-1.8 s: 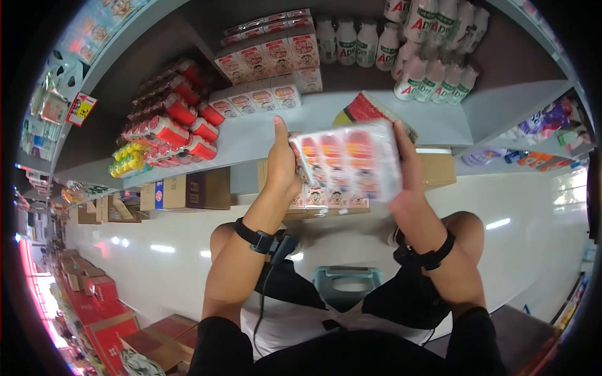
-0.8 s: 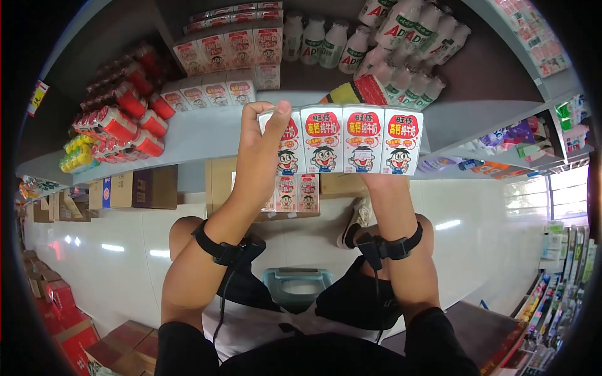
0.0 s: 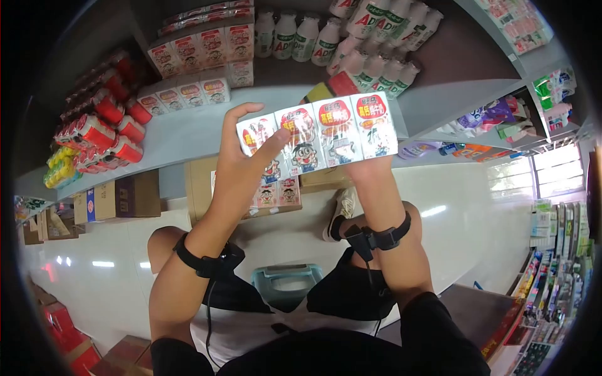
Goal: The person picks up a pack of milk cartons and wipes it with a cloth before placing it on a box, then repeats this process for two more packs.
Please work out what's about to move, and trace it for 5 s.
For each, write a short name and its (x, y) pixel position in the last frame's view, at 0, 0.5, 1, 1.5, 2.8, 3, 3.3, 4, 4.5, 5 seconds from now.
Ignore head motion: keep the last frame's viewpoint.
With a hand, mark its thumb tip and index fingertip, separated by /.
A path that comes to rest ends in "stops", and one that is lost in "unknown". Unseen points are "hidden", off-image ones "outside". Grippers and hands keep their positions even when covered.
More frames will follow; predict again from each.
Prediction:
white milk carton four-pack: (317, 135) (296, 136) (350, 189) (344, 157) (343, 163) stops
striped folded cloth: (335, 88) (390, 114) (404, 126) (412, 129) (391, 128) (382, 123) (377, 129) (390, 133) (384, 134) (352, 119)
pink milk carton four-pack: (265, 192) (265, 192) (265, 192) (265, 192) (211, 178) (217, 187) (231, 176) (267, 190) (270, 188) (260, 188)
left hand: (285, 129)/(265, 109) (268, 132)/(256, 125) (341, 181)/(325, 178) (335, 174)/(311, 146) (146, 252)/(159, 98) (159, 261)/(163, 99) (182, 229)/(187, 87) (280, 209)/(305, 170) (285, 209)/(304, 168) (284, 209)/(301, 159)
right hand: (379, 111)/(362, 98) (416, 106)/(399, 92) (426, 115)/(412, 107) (431, 116)/(418, 109) (407, 110)/(386, 102) (398, 108)/(381, 104) (392, 108)/(372, 97) (400, 112)/(382, 104) (391, 111)/(375, 103) (358, 95)/(338, 91)

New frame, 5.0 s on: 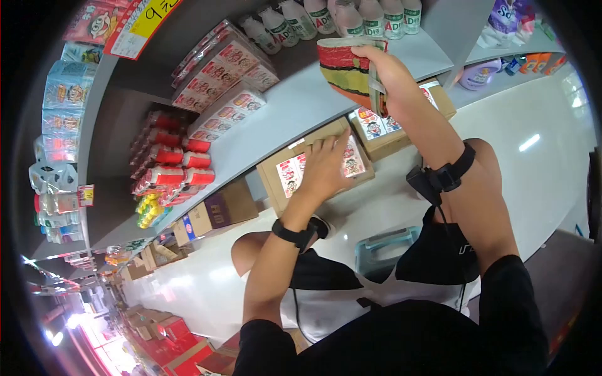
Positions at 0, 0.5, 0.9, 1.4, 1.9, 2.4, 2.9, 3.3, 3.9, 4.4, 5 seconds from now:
striped folded cloth: (353, 73) (387, 75) (389, 68) (365, 73) (373, 73) (315, 71) (276, 67) (296, 62) (277, 125) (308, 103) (318, 77)
white milk carton four-pack: (228, 115) (228, 115) (228, 115) (228, 115) (234, 131) (279, 125) (277, 90) (282, 73) (241, 118) (253, 134) (295, 83)
left hand: (348, 179)/(345, 127) (315, 192)/(305, 145) (314, 196)/(298, 148) (234, 131)/(215, 113) (243, 141)/(228, 122) (252, 116)/(263, 113) (281, 97)/(265, 98) (290, 101)/(262, 97) (207, 131)/(224, 108) (214, 145)/(221, 128) (324, 94)/(280, 64)
right hand: (349, 47)/(335, 52) (396, 49)/(376, 53) (397, 42)/(380, 43) (373, 43)/(360, 46) (382, 45)/(369, 45) (346, 38)/(318, 44) (275, 80)/(271, 51) (288, 98)/(295, 57) (285, 154)/(258, 119) (309, 98)/(307, 86) (301, 97)/(283, 102)

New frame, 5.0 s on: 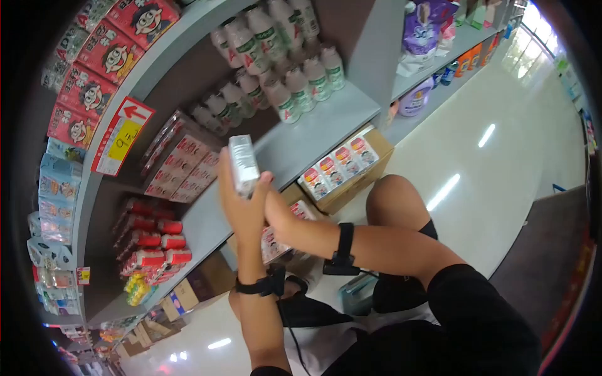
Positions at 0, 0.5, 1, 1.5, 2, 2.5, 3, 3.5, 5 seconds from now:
striped folded cloth: (259, 161) (262, 138) (285, 153) (210, 239) (217, 256) (291, 273) (318, 279) (369, 220) (379, 192)
white milk carton four-pack: (244, 165) (208, 180) (208, 263) (259, 256) (213, 250) (216, 259) (277, 254) (337, 195) (340, 165)
left hand: (267, 174)/(228, 153) (224, 189)/(203, 179) (179, 243)/(192, 242) (233, 221)/(241, 205) (198, 219)/(203, 195) (192, 245)/(201, 234) (250, 218)/(272, 216) (247, 205)/(257, 207) (295, 219)/(295, 206)
right hand: (250, 178)/(237, 183) (296, 103)/(266, 105) (310, 120)/(283, 123) (228, 266)/(199, 237) (248, 278)/(214, 263) (283, 262)/(273, 252) (287, 254)/(282, 244) (350, 182)/(340, 181) (361, 163)/(370, 169)

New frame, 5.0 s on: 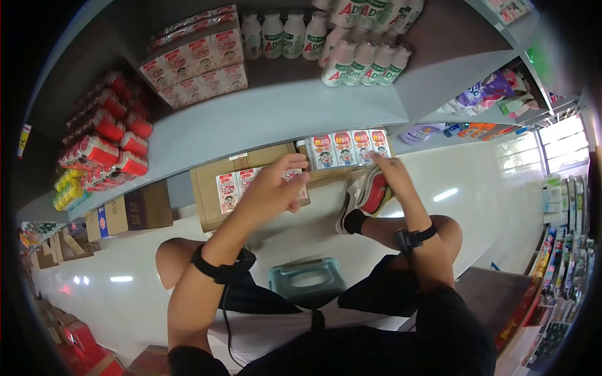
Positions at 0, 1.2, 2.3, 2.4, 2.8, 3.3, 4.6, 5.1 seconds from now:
striped folded cloth: (373, 191) (391, 194) (296, 135) (285, 135) (303, 98) (352, 79) (260, 121) (337, 95)
pink milk carton four-pack: (193, 57) (193, 57) (193, 57) (193, 57) (193, 57) (196, 61) (275, 105) (259, 119)
left hand: (304, 176)/(304, 163) (336, 174)/(331, 157) (273, 150)/(271, 89) (268, 136)/(265, 80) (170, 92)/(158, 83) (176, 92)/(159, 78) (231, 114)/(250, 102) (259, 151)/(250, 109)
right hand: (372, 157)/(373, 166) (377, 172)/(391, 162) (302, 155)/(295, 91) (296, 157)/(282, 105) (318, 85)/(306, 75) (373, 72)/(364, 60) (258, 141)/(259, 101) (360, 75)/(341, 79)

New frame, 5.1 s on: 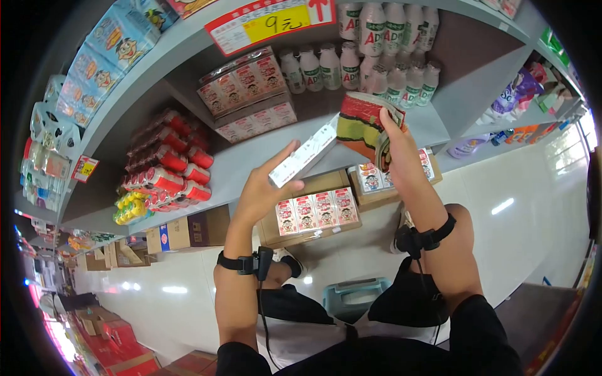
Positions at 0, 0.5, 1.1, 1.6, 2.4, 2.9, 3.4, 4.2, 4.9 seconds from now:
striped folded cloth: (369, 128) (380, 109) (286, 160) (348, 143) (288, 162) (393, 158) (385, 181) (383, 186) (381, 238)
pink milk carton four-pack: (305, 153) (316, 161) (309, 139) (313, 162) (315, 155) (301, 178) (311, 206) (319, 205) (320, 208)
left hand: (305, 183)/(295, 147) (296, 190)/(295, 155) (292, 183)/(289, 169) (303, 194)/(293, 154) (296, 194)/(259, 147) (254, 180)/(266, 185) (266, 196)/(276, 224) (295, 234)/(294, 192) (296, 237)/(299, 194)
right hand: (386, 107)/(371, 111) (382, 119)/(382, 109) (288, 189)/(274, 159) (348, 137)/(346, 137) (283, 177)/(282, 159) (398, 131)/(392, 133) (391, 154)/(387, 159) (384, 160)/(382, 164) (358, 235)/(364, 219)

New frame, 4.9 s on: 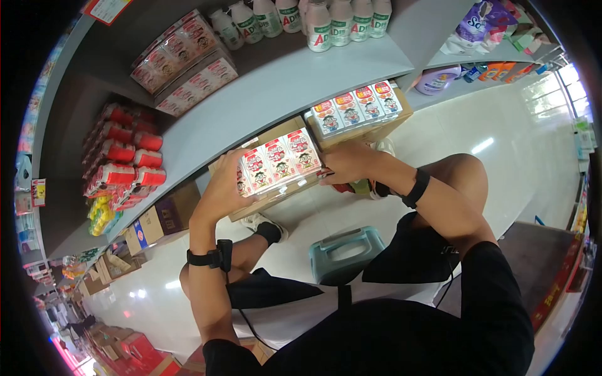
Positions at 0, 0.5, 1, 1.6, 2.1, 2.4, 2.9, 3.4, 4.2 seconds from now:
striped folded cloth: (352, 184) (340, 186) (335, 185) (360, 190) (361, 195) (359, 197) (319, 112) (285, 58) (270, 74)
pink milk carton four-pack: (277, 163) (275, 163) (267, 161) (260, 165) stops
pink milk carton four-pack: (197, 86) (197, 86) (197, 86) (197, 86) (207, 106) (205, 103) (202, 117) (261, 120) (223, 98)
left hand: (255, 199)/(248, 151) (249, 198)/(245, 153) (245, 201)/(235, 152) (195, 119)/(173, 102) (189, 129)/(175, 109) (187, 124)/(175, 109) (191, 140)/(181, 129) (233, 116)/(246, 117) (184, 107)/(205, 101)
right hand: (325, 184)/(330, 166) (319, 178)/(332, 168) (313, 179)/(325, 169) (338, 190)/(334, 170) (337, 194)/(338, 176) (334, 199)/(330, 179) (325, 87)/(313, 74) (271, 82)/(268, 48) (297, 31)/(275, 37)

